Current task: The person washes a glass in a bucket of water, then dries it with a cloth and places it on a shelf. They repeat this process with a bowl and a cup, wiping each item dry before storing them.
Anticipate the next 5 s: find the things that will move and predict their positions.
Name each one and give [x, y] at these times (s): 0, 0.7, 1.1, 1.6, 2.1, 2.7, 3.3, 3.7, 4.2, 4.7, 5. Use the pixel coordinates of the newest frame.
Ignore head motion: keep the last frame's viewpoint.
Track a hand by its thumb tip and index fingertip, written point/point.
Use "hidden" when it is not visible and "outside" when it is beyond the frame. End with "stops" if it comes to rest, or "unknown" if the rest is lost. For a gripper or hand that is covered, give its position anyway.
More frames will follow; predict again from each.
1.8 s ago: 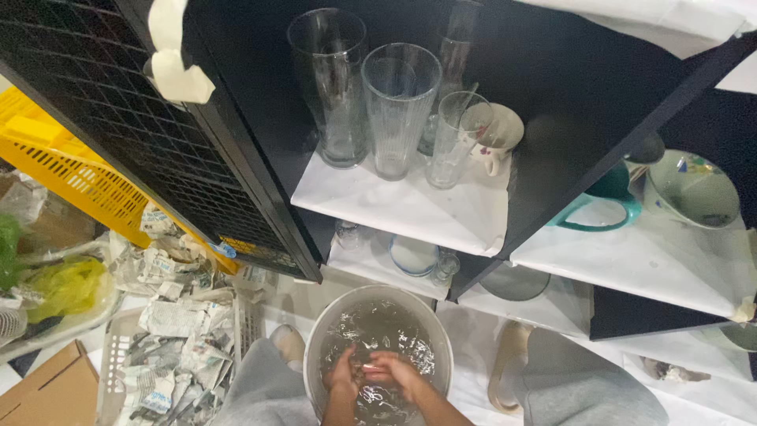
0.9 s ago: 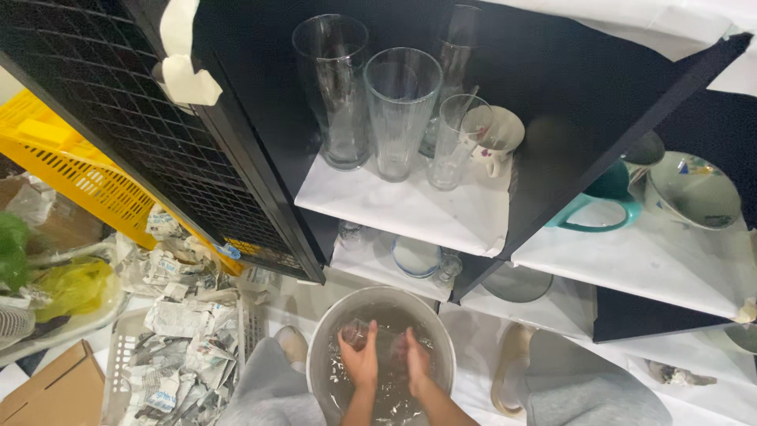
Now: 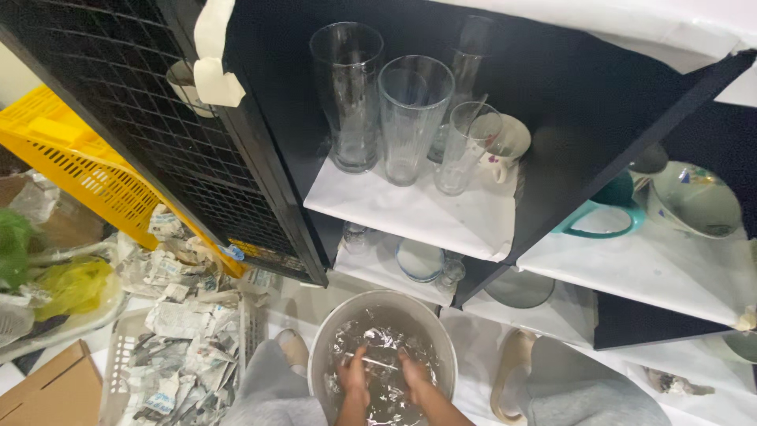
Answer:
tall ribbed clear glass: [378, 366] [386, 361] [371, 350] [377, 361] [379, 373] [379, 376] [381, 378] [376, 382] [377, 378] [382, 368] [376, 347]
left hand: [365, 346]/[354, 352] [376, 339]/[394, 351] [369, 342]/[360, 334] [369, 332]/[368, 340] [373, 350]/[356, 349] [355, 350]/[350, 352] [373, 362]/[363, 370] [365, 367]/[352, 370] [353, 360]/[346, 366] [358, 350]/[356, 360] [347, 341]/[349, 337]
right hand: [399, 346]/[409, 360] [382, 374]/[392, 349] [403, 338]/[388, 357] [398, 341]/[396, 356] [391, 357]/[404, 366] [402, 353]/[394, 372] [389, 360]/[399, 373] [390, 363]/[386, 367] [396, 359]/[389, 364] [384, 362]/[382, 357] [387, 351]/[387, 352]

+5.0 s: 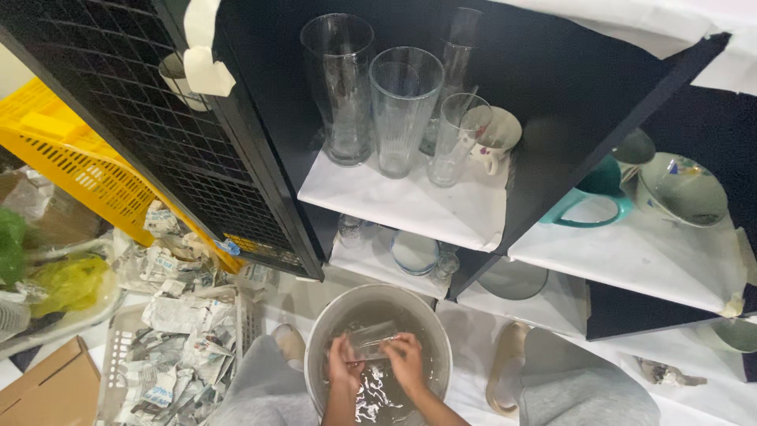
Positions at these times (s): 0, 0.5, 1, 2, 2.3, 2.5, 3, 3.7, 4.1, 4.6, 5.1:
tall ribbed clear glass: [371, 342] [368, 334] [371, 363] [368, 334] [371, 332] [379, 327] [386, 342] [402, 354] [398, 343] [391, 348] [390, 349]
left hand: [342, 336]/[344, 332] [371, 322]/[351, 314] [358, 343]/[339, 349] [361, 322]/[339, 317] [378, 326]/[348, 307] [399, 332]/[374, 297] [404, 352]/[392, 318] [421, 371]/[405, 332] [409, 370]/[392, 322] [408, 378]/[396, 319] [341, 325]/[358, 294]
right hand: [382, 345]/[382, 347] [399, 332]/[389, 345] [389, 349]/[392, 369] [393, 335]/[403, 325] [382, 360]/[402, 317] [376, 360]/[397, 308] [373, 376]/[393, 322] [384, 379]/[401, 338] [380, 376]/[393, 334] [383, 367]/[400, 329] [371, 370]/[388, 336]

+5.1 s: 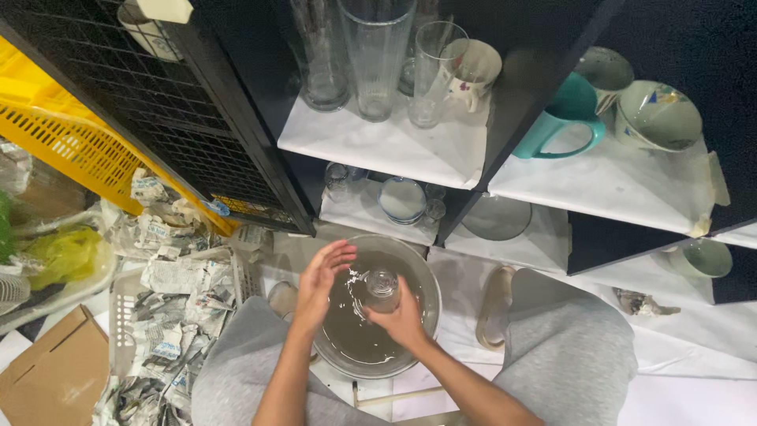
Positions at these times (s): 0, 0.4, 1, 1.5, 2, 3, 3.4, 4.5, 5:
tall ribbed clear glass: [381, 291] [375, 305] [385, 275] [383, 284] [386, 282] [363, 299] [386, 280] [663, 138] [643, 116]
left hand: [327, 267]/[344, 240] [319, 253]/[338, 244] [334, 256]/[346, 254] [337, 256]/[348, 256] [345, 257]/[350, 255] [366, 284]/[361, 274] [377, 305]/[381, 282] [398, 289]/[391, 270] [391, 306]/[383, 282]
right hand: [363, 311]/[378, 280] [351, 317]/[372, 278] [369, 294]/[395, 260] [365, 303]/[386, 267] [370, 299]/[390, 266] [380, 312]/[372, 272] [406, 296]/[426, 249] [611, 167]/[674, 140] [596, 147]/[652, 126]

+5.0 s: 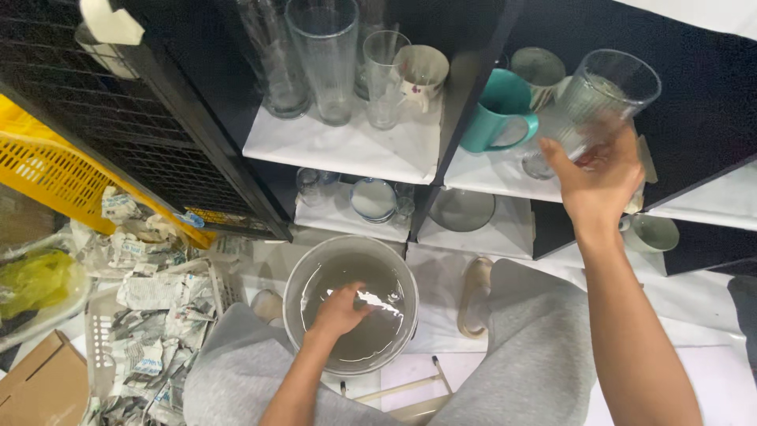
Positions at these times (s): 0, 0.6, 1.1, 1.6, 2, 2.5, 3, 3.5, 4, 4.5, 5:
tall ribbed clear glass: [589, 116] [580, 101] [559, 58] stops
dark red cloth: hidden hidden hidden hidden hidden hidden hidden outside outside [244, 388] [245, 391]
left hand: [372, 308]/[363, 285] [373, 313]/[364, 287] [354, 314]/[350, 307] [346, 321]/[345, 313] [339, 318]/[344, 309] [339, 319]/[342, 319] [339, 328]/[341, 325] [291, 383]/[282, 364] outside [276, 372]/[269, 363] [268, 374]/[265, 377]
right hand: [544, 144]/[590, 124] [534, 138]/[578, 113] [398, 308]/[395, 306] [382, 321]/[376, 315] [386, 318]/[383, 314] [388, 312]/[389, 312] [386, 318]/[387, 319] [370, 340]/[370, 327] [375, 333]/[376, 322] [363, 332]/[364, 322] [327, 328]/[326, 317]

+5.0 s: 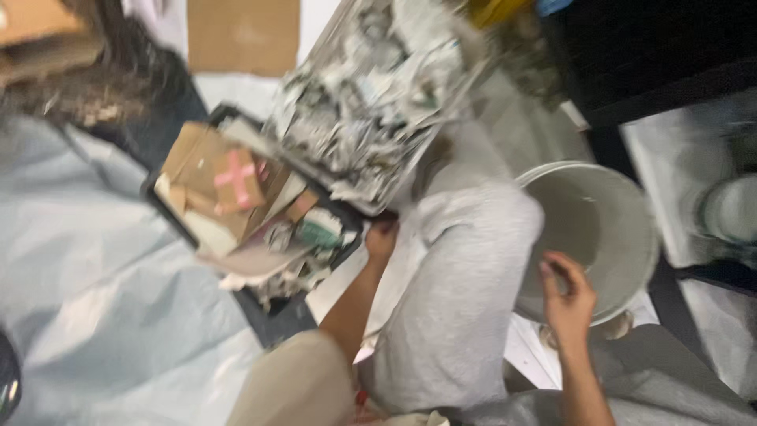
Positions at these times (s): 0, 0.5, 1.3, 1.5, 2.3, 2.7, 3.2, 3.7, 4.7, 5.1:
dark red cloth: [381, 218] [387, 301] outside [725, 425] [620, 357] [631, 347] [650, 364] [682, 393] [669, 353] outside
left hand: [397, 221]/[391, 220] [344, 291]/[340, 277] outside outside [600, 317]/[608, 302] [594, 316]/[616, 295] [592, 340]/[619, 328] [680, 405]/[712, 378] [637, 309]/[662, 298] outside
right hand: [540, 268]/[545, 258] [574, 321]/[574, 305] [678, 362]/[673, 339] [659, 356]/[661, 330] [642, 355]/[649, 333] [669, 350]/[673, 335] [646, 393]/[641, 370] [728, 362]/[693, 335] outside/[748, 342] outside

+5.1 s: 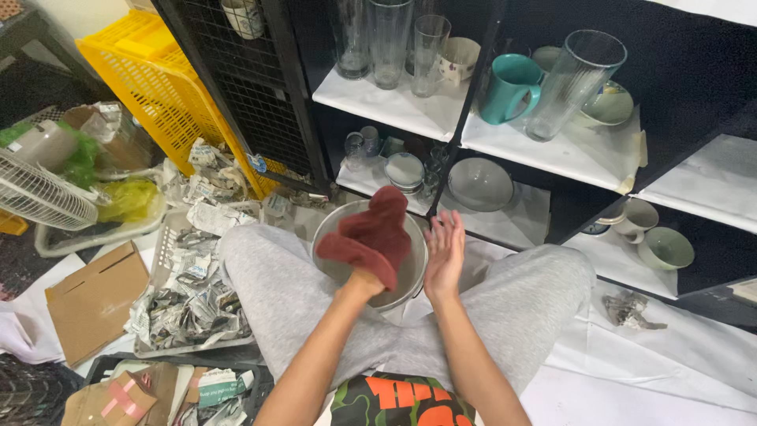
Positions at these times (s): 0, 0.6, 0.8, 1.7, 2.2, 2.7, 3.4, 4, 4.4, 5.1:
dark red cloth: [370, 239] [396, 234] [374, 233] [416, 239] [417, 238] [424, 243] [426, 236] [413, 242] [374, 258] [346, 259]
left hand: [396, 235]/[397, 219] [406, 222]/[405, 213] [379, 218]/[388, 209] [447, 232]/[435, 213] [433, 229]/[426, 216] [443, 256]/[438, 236] [440, 230]/[438, 253] [397, 225]/[410, 218] [370, 249]/[387, 241] [312, 250]/[329, 235]
right hand: [458, 234]/[452, 214] [413, 248]/[392, 238] [432, 246]/[410, 230] [446, 226]/[420, 207] [441, 224]/[424, 212] [450, 235]/[428, 219] [430, 233]/[416, 226] [404, 233]/[396, 220] [442, 209]/[435, 214] [482, 210]/[475, 213]

